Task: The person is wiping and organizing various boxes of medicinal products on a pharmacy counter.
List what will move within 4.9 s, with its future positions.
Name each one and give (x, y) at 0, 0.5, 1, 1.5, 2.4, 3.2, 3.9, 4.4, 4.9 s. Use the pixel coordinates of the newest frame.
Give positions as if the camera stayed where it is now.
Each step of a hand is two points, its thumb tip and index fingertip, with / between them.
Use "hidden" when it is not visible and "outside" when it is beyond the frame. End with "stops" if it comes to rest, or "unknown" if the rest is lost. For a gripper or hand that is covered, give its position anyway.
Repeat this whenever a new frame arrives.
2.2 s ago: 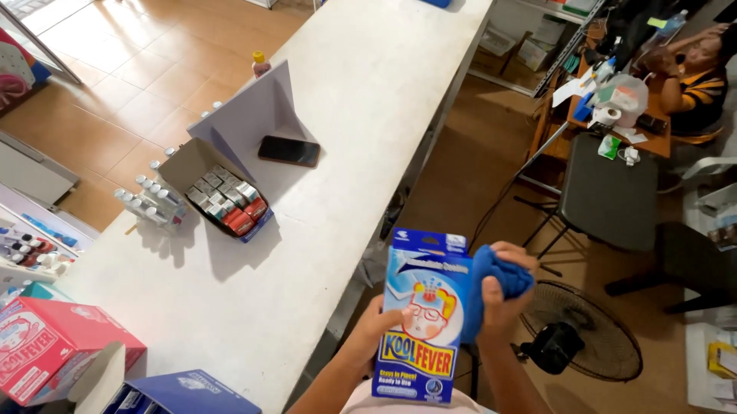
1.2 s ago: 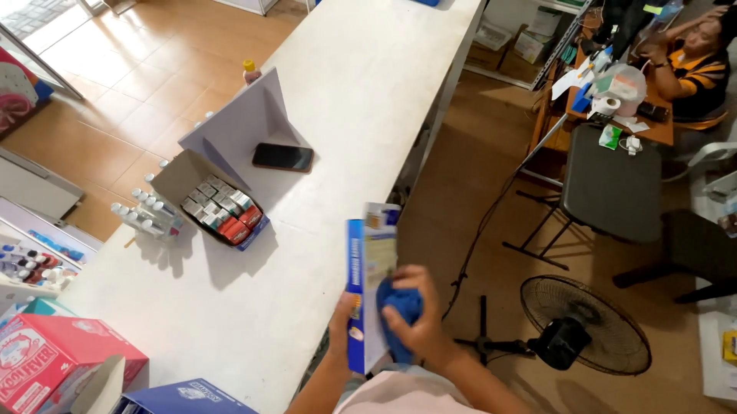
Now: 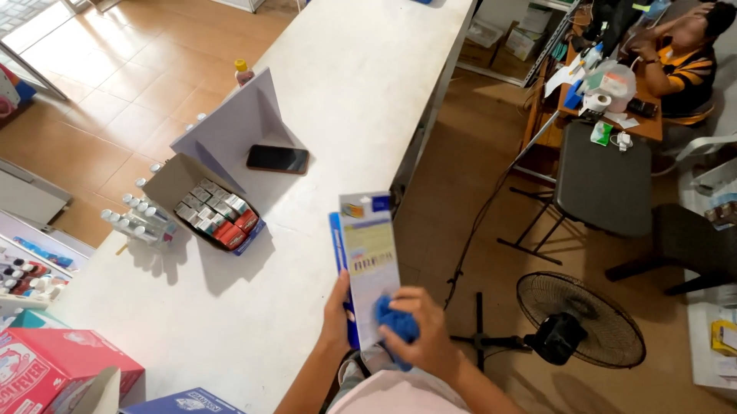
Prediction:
blue KoolFever pack: (367, 271) (393, 288) (374, 298) (307, 327) outside outside outside outside outside
blue cleaning cloth: (396, 324) (413, 320) (441, 297) (363, 400) outside outside (246, 394) (250, 396) (254, 413)
blue KoolFever carton: (173, 402) (173, 402) (173, 402) (173, 402) (173, 402) (173, 402) (173, 402) (173, 402) outside
left hand: (346, 275)/(377, 269) (387, 283)/(396, 273) (354, 279)/(375, 272) (311, 289)/(331, 273) outside outside outside outside outside
right hand: (379, 337)/(391, 312) (398, 321)/(411, 297) (426, 287)/(436, 264) (352, 413)/(350, 384) outside outside/(176, 397) (230, 413)/(214, 391) outside/(218, 396) outside/(219, 413)

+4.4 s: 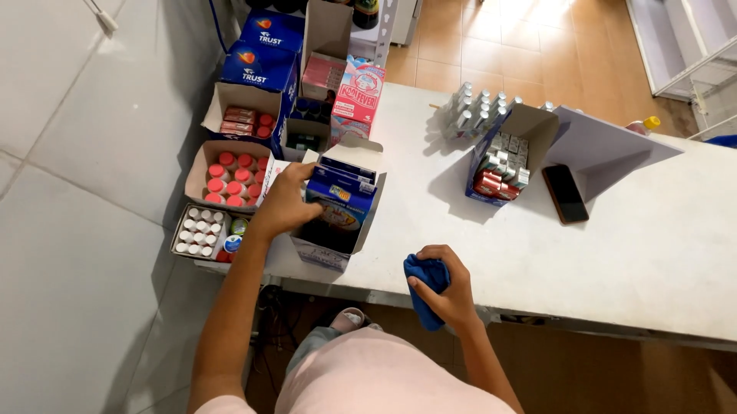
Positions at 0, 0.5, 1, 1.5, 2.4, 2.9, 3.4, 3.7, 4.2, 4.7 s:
blue KoolFever pack: (337, 207) (344, 221) (344, 221) (344, 221) hidden hidden hidden hidden hidden hidden
blue cleaning cloth: (427, 287) (410, 293) (383, 280) (424, 264) (409, 295) (410, 294) (371, 239) (339, 166) (388, 239) (344, 228)
blue KoolFever carton: (340, 213) (339, 214) (342, 217) (355, 222) (355, 218) (352, 220) (347, 224) (352, 224) (355, 225) (301, 225)
left hand: (319, 205)/(324, 167) (319, 208)/(306, 174) (301, 209)/(315, 192) (307, 225)/(318, 207) (323, 253)/(341, 238) (340, 264)/(348, 254) (358, 270)/(336, 253) (359, 269)/(328, 257) (353, 247)/(327, 220) (301, 236)/(263, 191)
right hand: (409, 280)/(418, 259) (392, 288)/(398, 262) (366, 278)/(386, 216) (408, 254)/(409, 216) (393, 285)/(393, 247) (394, 287)/(394, 245) (357, 248)/(367, 218) (329, 180)/(339, 160) (378, 224)/(381, 215) (335, 207)/(343, 199)

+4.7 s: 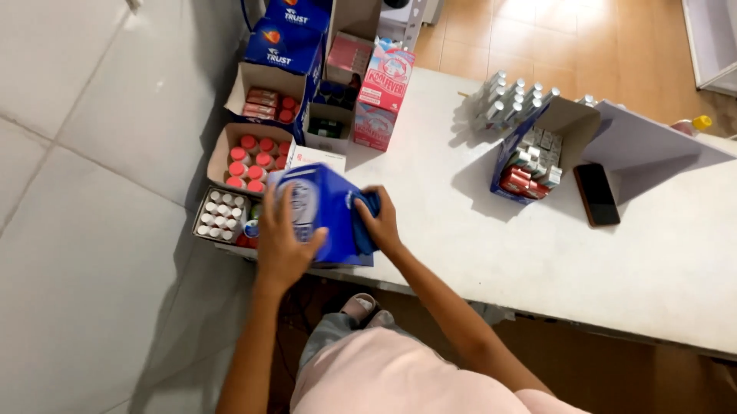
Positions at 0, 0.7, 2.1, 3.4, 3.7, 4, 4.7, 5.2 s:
blue cleaning cloth: (365, 223) (375, 214) (435, 272) (521, 364) (432, 279) (421, 231) (484, 305) (466, 243)
blue KoolFever carton: (320, 216) (312, 235) (369, 248) (388, 245) (385, 244) (369, 248) (414, 248) (406, 247)
left hand: (322, 231)/(286, 183) (302, 271)/(263, 212) (399, 288)/(430, 230) (394, 306)/(431, 282) (414, 267)/(391, 207) (402, 281)/(378, 205) (449, 292)/(472, 215) (429, 284)/(481, 234)
right hand: (356, 201)/(364, 193) (367, 200)/(378, 196) (435, 248)/(439, 242) (495, 335)/(493, 331) (431, 259)/(433, 253) (429, 208)/(431, 206) (499, 285)/(498, 287) (459, 221)/(467, 202)

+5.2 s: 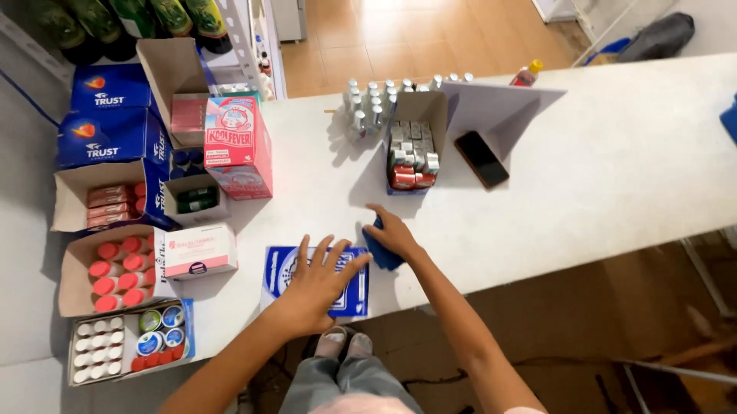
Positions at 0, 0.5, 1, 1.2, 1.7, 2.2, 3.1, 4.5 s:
blue cleaning cloth: (381, 246) (411, 228) (412, 217) (412, 212) (413, 211) (413, 210) (416, 216) (418, 220)
blue KoolFever carton: (317, 279) (327, 264) (327, 264) (327, 264) (327, 264) (327, 264) (347, 178) (386, 114)
left hand: (338, 319)/(368, 251) (346, 244)/(370, 192) (359, 129)/(345, 121) (358, 124)/(350, 120) (361, 116)/(349, 119) (360, 127)/(346, 117) (316, 177)/(389, 173) (343, 115)/(363, 56)
right hand: (366, 228)/(369, 204) (407, 212)/(411, 205) (418, 212)/(423, 209) (418, 209)/(423, 207) (419, 208)/(424, 206) stops

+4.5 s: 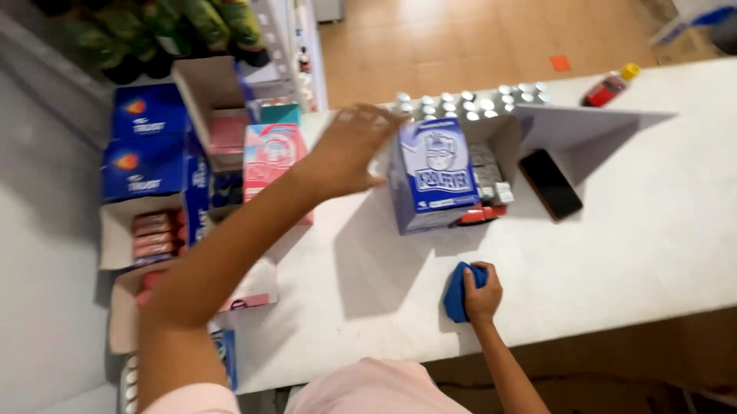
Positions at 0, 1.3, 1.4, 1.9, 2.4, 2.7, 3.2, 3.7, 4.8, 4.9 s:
blue cleaning cloth: (462, 291) (454, 288) (451, 288) (454, 289) (449, 283) stops
pink KoolFever carton: (276, 164) (328, 282) (324, 279) (306, 273) (304, 284) (313, 287) (280, 301) (283, 304) (340, 364) (336, 366)
left hand: (383, 181)/(410, 116) (345, 336)/(329, 279) (344, 333)/(340, 291) (307, 296)/(323, 276) (280, 183)/(277, 162) (285, 218)/(311, 226) (266, 292)/(229, 263) (268, 316)/(245, 273) (321, 347)/(299, 320) (319, 340)/(296, 314)
right hand: (467, 269)/(473, 266) (458, 267)/(466, 265) (456, 266)/(464, 265) (458, 267)/(466, 265) (445, 264)/(457, 250) (404, 282)/(424, 249) (296, 338)/(277, 311) (312, 321)/(312, 266) (366, 332)/(365, 295) (362, 338)/(360, 294)

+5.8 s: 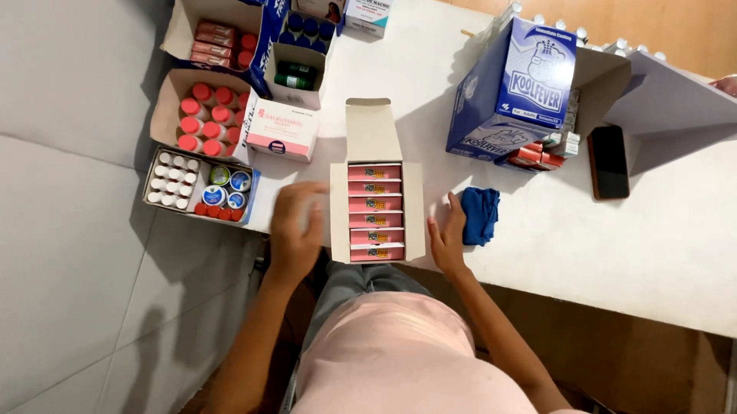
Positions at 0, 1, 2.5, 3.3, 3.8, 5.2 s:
blue cleaning cloth: (479, 216) (479, 216) (479, 216) (479, 216) (511, 225) (557, 249)
pink KoolFever pack: (374, 173) (429, 163) (429, 206) stops
pink KoolFever pack: (375, 189) (375, 189) (479, 204) (447, 208) (458, 213) hidden
pink KoolFever pack: (375, 204) (375, 204) (375, 204) (375, 204) (375, 204) (491, 197)
left hand: (319, 204)/(323, 187) (410, 137)/(427, 125) (472, 187)/(478, 173) (465, 169)/(471, 167) (476, 176)/(485, 175) (494, 141)/(497, 142)
right hand: (429, 219)/(447, 195) (505, 253)/(518, 243) (510, 253)/(528, 245) (515, 256)/(531, 249) (473, 246)/(488, 228) (509, 255)/(529, 240)

